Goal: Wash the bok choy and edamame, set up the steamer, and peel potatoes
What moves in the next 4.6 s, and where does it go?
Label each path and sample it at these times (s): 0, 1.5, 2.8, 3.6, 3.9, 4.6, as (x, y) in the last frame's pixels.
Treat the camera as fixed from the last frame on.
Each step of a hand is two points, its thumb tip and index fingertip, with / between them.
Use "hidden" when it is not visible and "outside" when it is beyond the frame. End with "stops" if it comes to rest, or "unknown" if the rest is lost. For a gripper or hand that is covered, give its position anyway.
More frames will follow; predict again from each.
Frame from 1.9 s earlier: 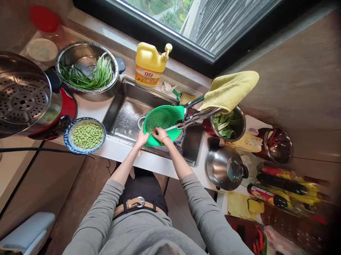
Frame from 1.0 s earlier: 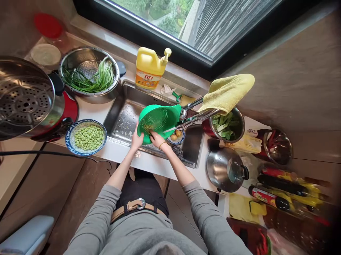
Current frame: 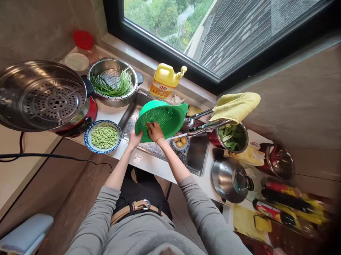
green plastic colander: hidden (158, 119) (137, 112) (123, 112) stops
handful of loose edamame beans: (147, 125) (148, 127) (127, 118) (113, 117) (115, 117) (114, 121)
right hand: (149, 129)/(146, 124) (151, 131)/(149, 125) (133, 127)/(128, 115) (116, 130)/(110, 121) (120, 125)/(117, 109) (117, 126)/(113, 112)

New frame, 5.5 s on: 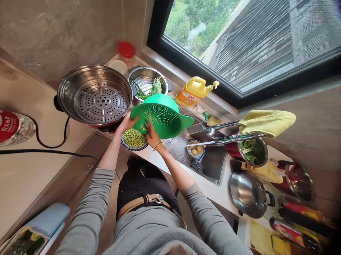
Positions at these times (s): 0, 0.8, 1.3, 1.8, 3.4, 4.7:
green plastic colander: (160, 117) (162, 118) (163, 118) (163, 117) (196, 140) (194, 141)
right hand: (146, 136)/(147, 119) (150, 117)/(153, 112) (150, 124)/(151, 113) (149, 129)/(147, 118) (187, 140)/(187, 135) unknown

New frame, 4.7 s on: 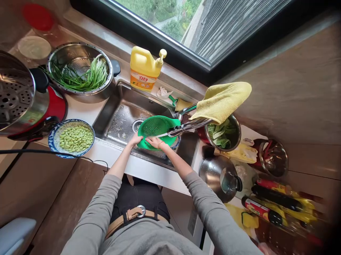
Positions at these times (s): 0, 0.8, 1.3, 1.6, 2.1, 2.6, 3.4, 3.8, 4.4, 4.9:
green plastic colander: (157, 132) (158, 130) (158, 123) (156, 121) (154, 120) (148, 118) (139, 115) (157, 122) (153, 119) (141, 123)
left hand: (143, 137)/(144, 134) (143, 136)/(144, 132) (142, 132)/(142, 118) (142, 129)/(140, 116) (141, 127)/(138, 116) unknown

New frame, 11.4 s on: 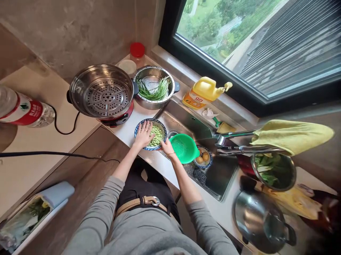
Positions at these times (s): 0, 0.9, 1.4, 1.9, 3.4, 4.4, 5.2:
blue and white bowl of edamame: (151, 135) (195, 148) (196, 147) (196, 144) (197, 143) (187, 148) (259, 223)
right hand: (159, 141)/(159, 136) (206, 158)/(207, 149) (208, 155)/(206, 149) (208, 152)/(206, 147) (209, 147)/(208, 144) (188, 159)/(190, 154) (253, 244)/(257, 241)

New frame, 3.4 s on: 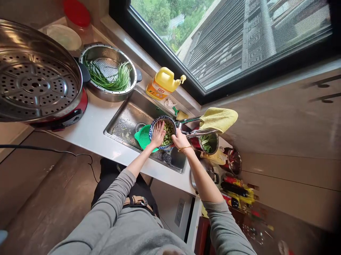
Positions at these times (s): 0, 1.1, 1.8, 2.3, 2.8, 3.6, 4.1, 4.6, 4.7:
blue and white bowl of edamame: (163, 132) (156, 139) (205, 181) (235, 185) (228, 180) stops
clear plastic bowl cover: hidden hidden (220, 170) (220, 170) (219, 170) (230, 167) (229, 164) (206, 155) (207, 156)
left hand: (165, 130)/(164, 121) (166, 128)/(165, 125) (207, 172)/(200, 170) (230, 181)/(225, 178) (226, 178)/(225, 178) (250, 171)/(246, 172) (246, 172)/(238, 165) (217, 155)/(215, 157) (222, 160)/(216, 156)
right hand: (173, 135)/(172, 133) (158, 150)/(158, 145) (203, 195)/(205, 192) (231, 190)/(232, 187) (226, 184)/(227, 182) (249, 182)/(247, 179) (252, 179)/(245, 178) (231, 163)/(229, 167) (232, 163)/(230, 166)

